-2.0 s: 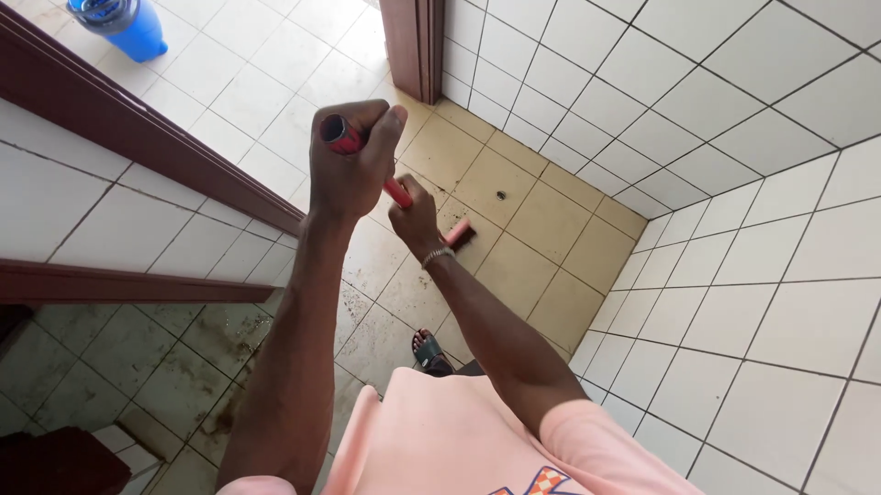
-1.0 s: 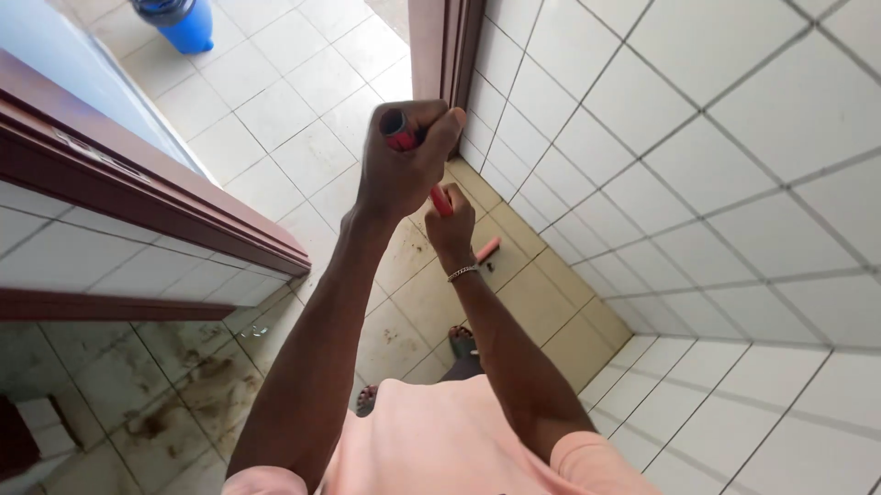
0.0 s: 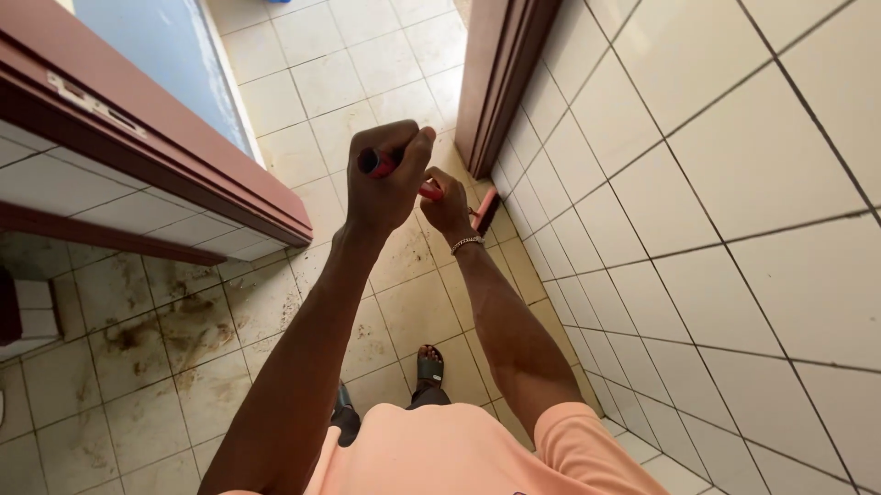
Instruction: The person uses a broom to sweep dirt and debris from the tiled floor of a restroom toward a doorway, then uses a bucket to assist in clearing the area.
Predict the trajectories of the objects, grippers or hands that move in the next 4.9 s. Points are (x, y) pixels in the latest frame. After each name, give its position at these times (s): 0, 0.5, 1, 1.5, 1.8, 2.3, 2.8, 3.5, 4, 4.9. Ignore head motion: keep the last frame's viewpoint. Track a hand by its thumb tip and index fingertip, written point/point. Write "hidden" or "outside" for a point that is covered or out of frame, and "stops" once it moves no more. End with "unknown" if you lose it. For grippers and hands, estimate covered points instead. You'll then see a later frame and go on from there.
red-handled broom: (435, 194) (408, 190) (346, 241) (282, 356) (225, 476) (309, 475) (386, 444) (409, 379) (351, 469) outside
left hand: (430, 129)/(403, 167) (374, 134)/(355, 171) (254, 183)/(248, 235) (143, 389)/(144, 445) outside outside outside (382, 413)/(417, 428) outside outside
right hand: (428, 186)/(422, 183) (405, 190)/(397, 186) (359, 234)/(343, 226) (300, 312)/(291, 303) (242, 411)/(246, 407) (333, 486)/(297, 476) (374, 426)/(361, 417) (379, 376)/(356, 362) (335, 481)/(310, 471) outside

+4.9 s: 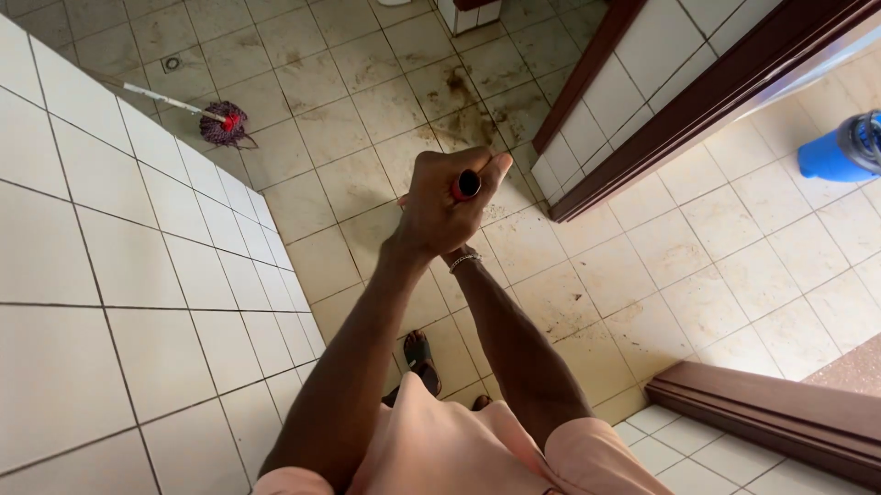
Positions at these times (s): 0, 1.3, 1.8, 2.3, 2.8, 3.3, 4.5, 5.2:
red-handled broom: (452, 209) (585, 147) (673, 177) (652, 201) (630, 210) (655, 220) (813, 297) (866, 372)
left hand: (505, 160)/(468, 195) (694, 68)/(646, 101) (825, 132)/(768, 150) (780, 171)/(741, 184) (724, 162)/(692, 184) outside/(804, 207) outside outside
right hand: (421, 200)/(415, 193) (542, 148)/(545, 134) (615, 159)/(608, 148) (593, 178)/(593, 173) (580, 204)/(581, 207) (575, 209)/(571, 207) (801, 258)/(771, 261) (787, 307)/(769, 317)

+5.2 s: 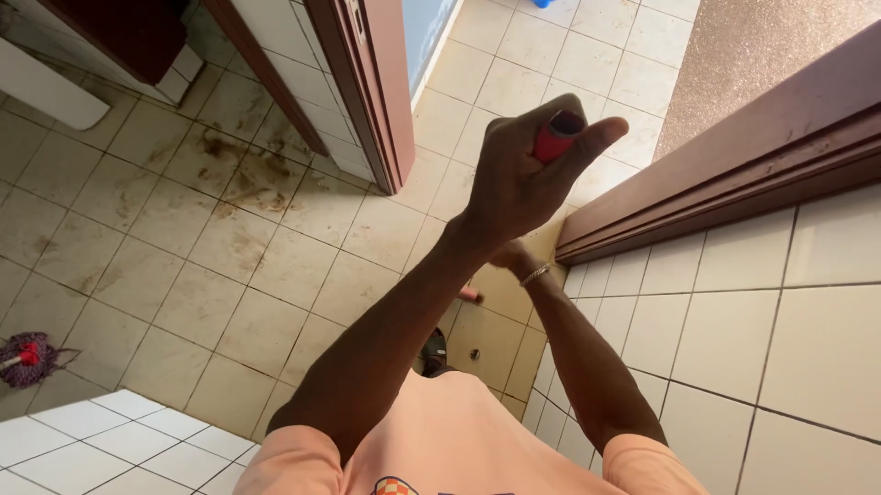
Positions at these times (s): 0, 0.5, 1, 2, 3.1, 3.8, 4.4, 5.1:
red-handled broom: (513, 227) (562, 225) (583, 202) (467, 132) (590, 34) outside outside outside
left hand: (613, 134)/(572, 160) (711, 161)/(651, 173) (737, 174)/(687, 175) outside outside outside outside outside
right hand: (478, 191)/(480, 206) (517, 195)/(513, 203) (540, 177)/(543, 175) (467, 141)/(461, 154) (568, 59)/(566, 62) (587, 16)/(587, 23) outside/(526, 6) outside

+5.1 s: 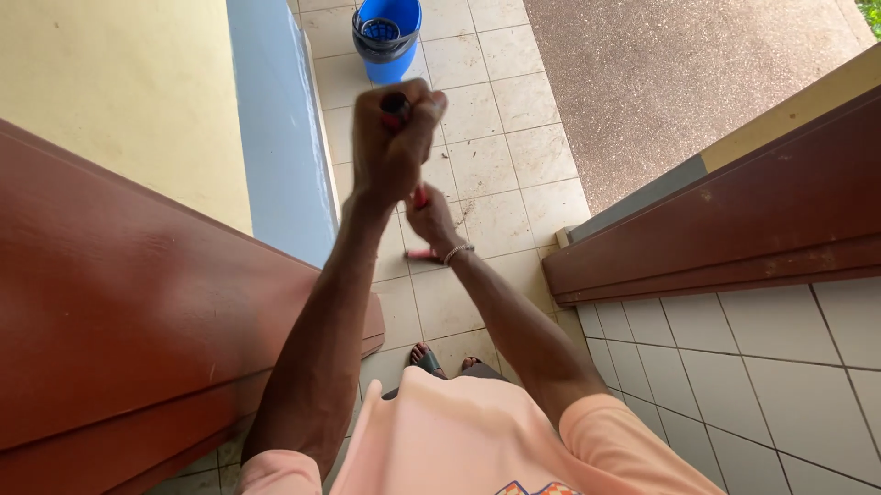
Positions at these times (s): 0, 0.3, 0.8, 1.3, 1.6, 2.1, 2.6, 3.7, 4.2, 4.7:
red-handled broom: (420, 198) (482, 173) (590, 118) (650, 54) (645, 51) (676, 30) (645, 35) (527, 108) (477, 130) (463, 114)
left hand: (436, 97)/(415, 139) (524, 73)/(497, 112) outside/(653, 29) outside outside outside outside outside/(561, 27) outside/(540, 20) outside/(493, 53)
right hand: (402, 194)/(409, 196) (465, 170)/(469, 179) (552, 127)/(553, 129) (600, 74)/(591, 74) (593, 79)/(584, 84) (613, 49)/(617, 41) (589, 63)/(588, 64) (482, 143)/(461, 131) (439, 197)/(420, 191) (407, 138)/(400, 138)

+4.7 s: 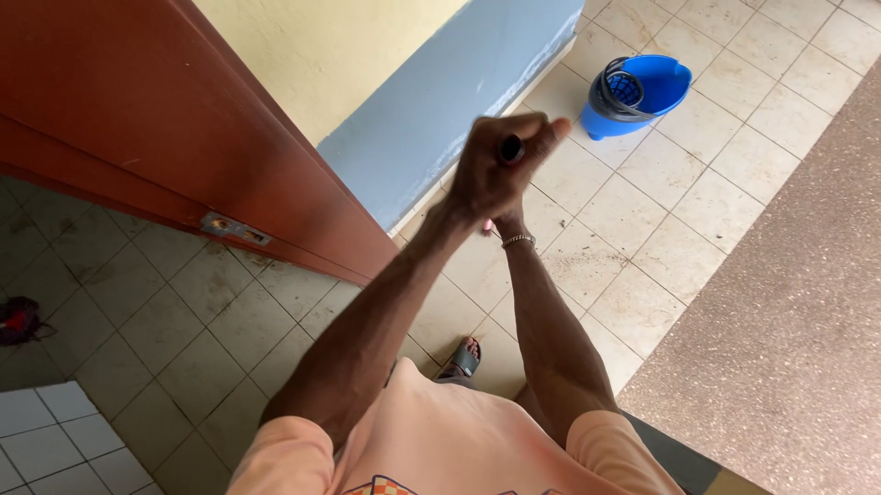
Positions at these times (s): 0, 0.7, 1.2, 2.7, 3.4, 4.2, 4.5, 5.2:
red-handled broom: (501, 193) (636, 203) (631, 256) (856, 124) outside outside outside outside
left hand: (564, 126)/(520, 167) (767, 184)/(695, 195) outside/(871, 249) outside outside outside outside outside
right hand: (471, 168)/(471, 164) (593, 176)/(590, 169) (581, 237)/(574, 235) (795, 140)/(794, 152) (864, 97)/(861, 101) (810, 110)/(806, 106) (860, 106)/(852, 104) (777, 61)/(772, 65)

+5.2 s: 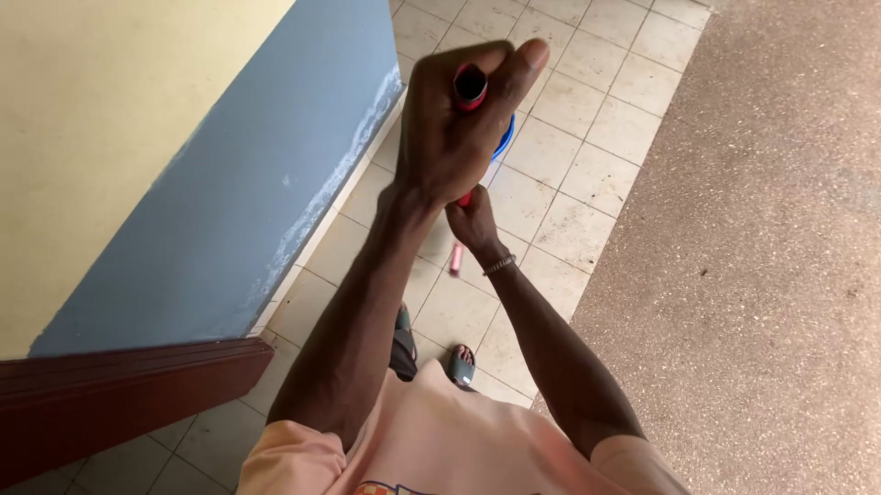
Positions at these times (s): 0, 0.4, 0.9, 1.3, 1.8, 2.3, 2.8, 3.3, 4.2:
red-handled broom: (464, 198) (364, 129) (486, 125) (613, 64) (636, 40) (646, 32) (670, 32) outside outside
left hand: (532, 59)/(484, 118) (411, 41)/(377, 76) (526, 19)/(490, 64) outside outside outside outside outside outside
right hand: (450, 197)/(449, 199) (341, 153)/(337, 142) (479, 133)/(483, 124) (567, 93)/(567, 83) (590, 72)/(597, 57) (596, 57)/(605, 43) (612, 56)/(621, 44) (620, 29)/(628, 15) outside

